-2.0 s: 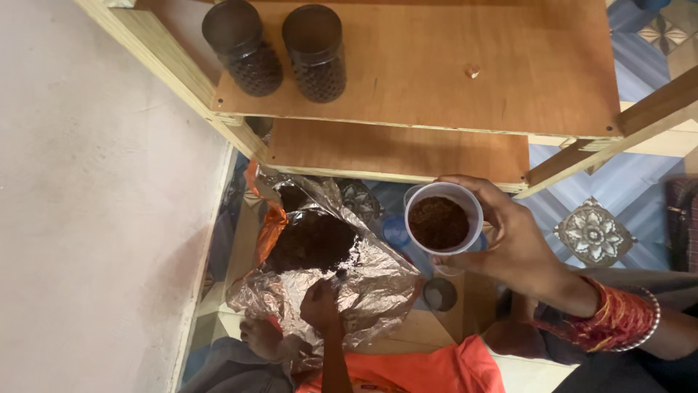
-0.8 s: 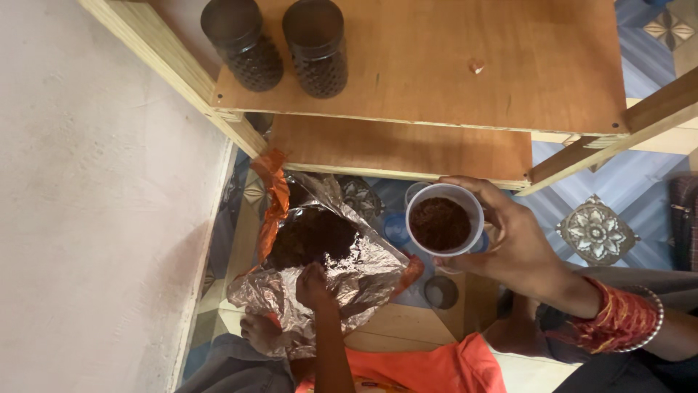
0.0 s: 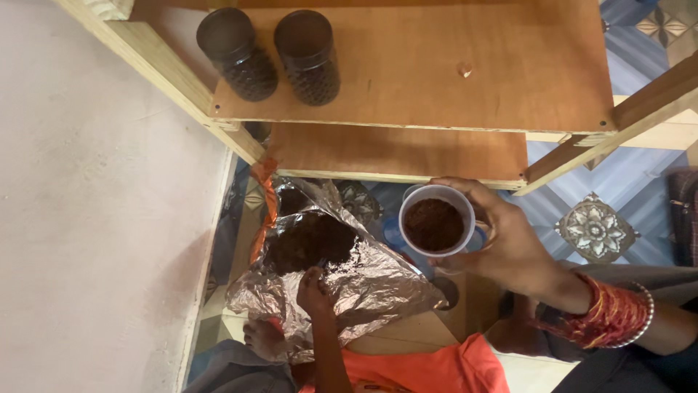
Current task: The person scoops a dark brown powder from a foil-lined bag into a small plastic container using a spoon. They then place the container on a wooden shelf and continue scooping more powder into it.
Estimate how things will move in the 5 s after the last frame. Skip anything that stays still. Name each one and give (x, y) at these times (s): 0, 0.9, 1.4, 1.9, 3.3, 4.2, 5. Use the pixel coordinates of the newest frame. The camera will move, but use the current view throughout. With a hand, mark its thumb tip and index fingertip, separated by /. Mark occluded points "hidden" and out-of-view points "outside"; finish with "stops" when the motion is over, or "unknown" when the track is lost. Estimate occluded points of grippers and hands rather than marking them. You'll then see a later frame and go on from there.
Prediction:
clear plastic container with brown powder: (436, 222) (420, 208) (422, 213) (426, 221) stops
small dark scooping spoon: (324, 265) (381, 214) (307, 199) (329, 271) (323, 239) (357, 215) (322, 271)
left hand: (318, 270)/(314, 268) (381, 214)/(375, 203) (295, 211)/(291, 210) (318, 272)/(322, 272) (316, 247)/(310, 244) (347, 216)/(340, 207) (311, 271)/(308, 271)
right hand: (436, 269)/(435, 185) (418, 243)/(418, 178) (421, 248)/(417, 184) (423, 255)/(414, 193) stops

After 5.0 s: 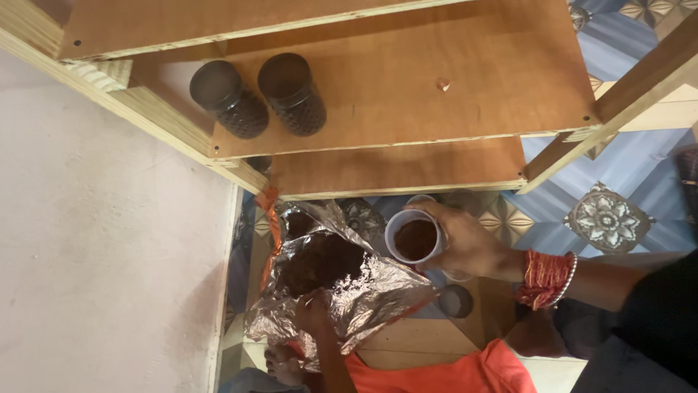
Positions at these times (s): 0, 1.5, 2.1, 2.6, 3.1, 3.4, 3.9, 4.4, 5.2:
clear plastic container with brown powder: (414, 237) (412, 239) (414, 243) (412, 242) (409, 243) (408, 240) (404, 233) (405, 218) (410, 225)
small dark scooping spoon: (330, 288) (338, 277) (327, 287) (331, 274) (328, 273) (323, 257) (371, 226) (371, 216) hidden
left hand: (320, 290)/(317, 290) (330, 287)/(326, 284) (315, 289)/(314, 285) (324, 278)/(320, 276) (323, 276)/(318, 273) (317, 263)/(311, 260) (352, 236)/(346, 227) (352, 235)/(343, 229) (330, 210)/(327, 205)
right hand: (416, 271)/(404, 208) (414, 270)/(402, 215) (415, 273)/(404, 213) (418, 273)/(402, 216) (412, 277)/(399, 217) (414, 273)/(403, 216) (411, 264)/(399, 210) (406, 253)/(403, 194) (410, 255)/(407, 201)

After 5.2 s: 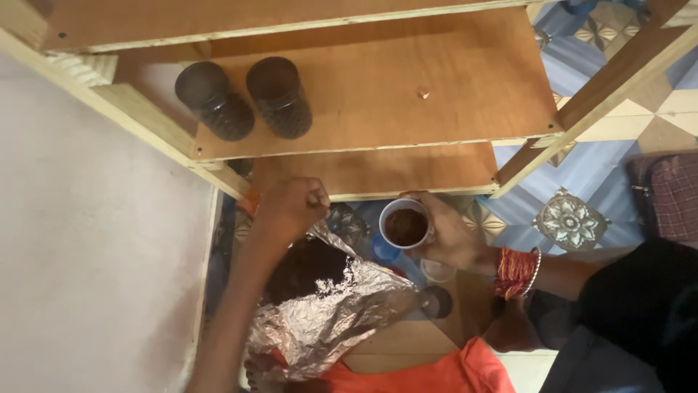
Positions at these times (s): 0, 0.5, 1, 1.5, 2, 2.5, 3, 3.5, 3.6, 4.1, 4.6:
clear plastic container with brown powder: (405, 224) (352, 286) (342, 286) (354, 277) stops
left hand: (325, 210)/(323, 205) (300, 292)/(297, 286) (304, 273)/(307, 264) (279, 285)/(278, 279) (292, 307)/(291, 301) (291, 303)/(289, 296) (290, 297)/(289, 291) (288, 297)/(285, 290) (293, 300)/(291, 292) (281, 301)/(279, 295) (293, 307)/(292, 300)
right hand: (405, 253)/(401, 200) (346, 308)/(354, 263) (336, 300)/(346, 269) (358, 294)/(366, 260) (419, 190)/(407, 160) (441, 302)/(437, 291) (450, 292)/(436, 282) (449, 294)/(432, 277) stops

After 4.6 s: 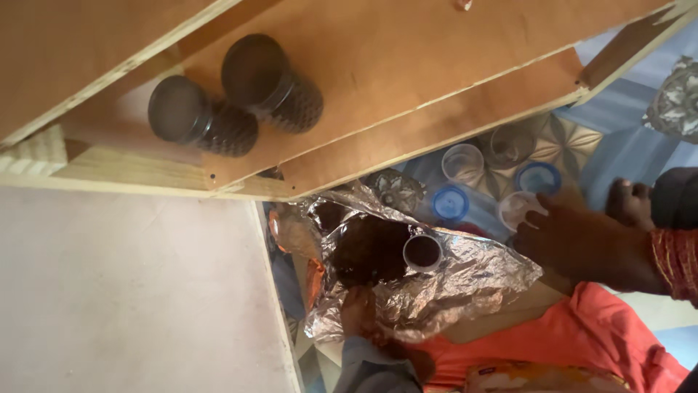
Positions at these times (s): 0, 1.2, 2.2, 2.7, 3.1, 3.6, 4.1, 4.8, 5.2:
clear plastic container with brown powder: (422, 252) (422, 252) (422, 252) (422, 252) (422, 252) (416, 257) (434, 239) (505, 164) (571, 132)
left hand: (362, 292)/(359, 285) (359, 307)/(354, 301) (384, 286)/(381, 278) (363, 300)/(360, 296) (389, 284)/(374, 267) (423, 280)/(403, 238) (452, 283)/(416, 205) (556, 202)/(486, 112) (463, 205)/(450, 198)
right hand: (553, 259)/(519, 242) (560, 261)/(520, 237) (555, 250)/(515, 234) (547, 254)/(510, 237) (558, 258)/(528, 239) (548, 260)/(519, 241) (511, 274)/(472, 177) (509, 239)/(511, 126) (549, 190)/(563, 103)

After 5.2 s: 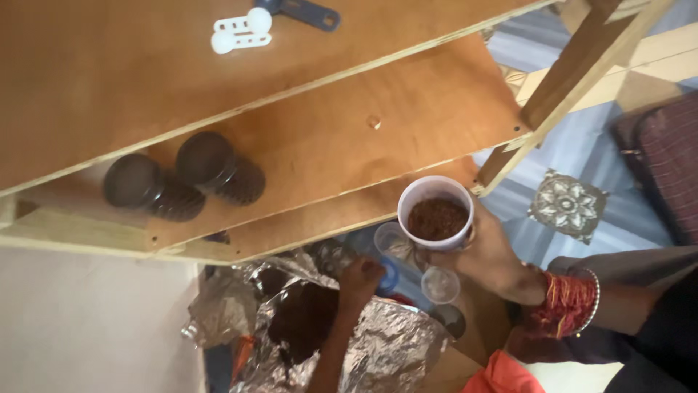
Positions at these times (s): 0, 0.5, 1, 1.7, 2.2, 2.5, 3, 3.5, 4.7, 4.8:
clear plastic container with brown powder: (436, 215) (425, 237) (440, 239) (429, 377) (442, 362) (437, 356) (408, 357) (425, 381) (414, 369) outside
round blue lid: (385, 275) (372, 269) (348, 257) (321, 318) (341, 326) (340, 335) (337, 344) (354, 380) (375, 370) (376, 382)
left hand: (388, 266)/(380, 259) (395, 292)/(371, 257) (351, 283)/(340, 224) (340, 358)/(289, 327) (367, 378)/(288, 279) outside/(285, 271) outside/(305, 278) outside/(322, 298) outside/(349, 292) (379, 364)/(366, 306)
right hand: (424, 255)/(431, 195) (428, 281)/(424, 217) (438, 298)/(457, 191) outside/(408, 292) outside/(414, 283) outside/(410, 278) (428, 387)/(390, 299) outside/(385, 307) outside/(387, 294) outside/(382, 320)

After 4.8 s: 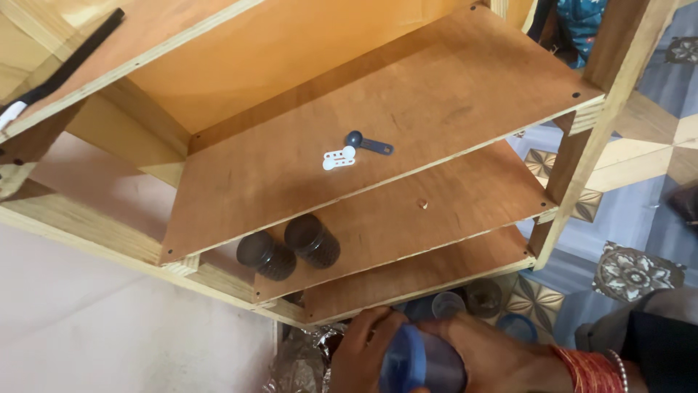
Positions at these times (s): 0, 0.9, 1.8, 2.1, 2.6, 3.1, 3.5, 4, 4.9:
clear plastic container with brown powder: (432, 361) (444, 377) (433, 346) (405, 286) (362, 224) (364, 220) stops
round blue lid: (402, 359) (425, 373) (414, 346) (402, 277) (360, 217) (362, 213) stops
empty translucent plastic container: (496, 353) (496, 353) (496, 353) (496, 353) (496, 353) (496, 353) (496, 353) (496, 353) (477, 311)
left hand: (406, 352)/(398, 313) (427, 377)/(441, 357) (434, 375)/(423, 323) (421, 306)/(403, 258) (381, 236)/(359, 203) (374, 242)/(355, 203) (319, 234)/(306, 202) (399, 275)/(403, 261) (466, 327)/(467, 323)
right hand: outside/(407, 320) (441, 375)/(433, 363) outside/(405, 322) (478, 322)/(460, 267) (476, 332)/(450, 289) (472, 341)/(440, 293) (475, 338)/(446, 290) (482, 330)/(457, 284) (502, 337)/(457, 270)

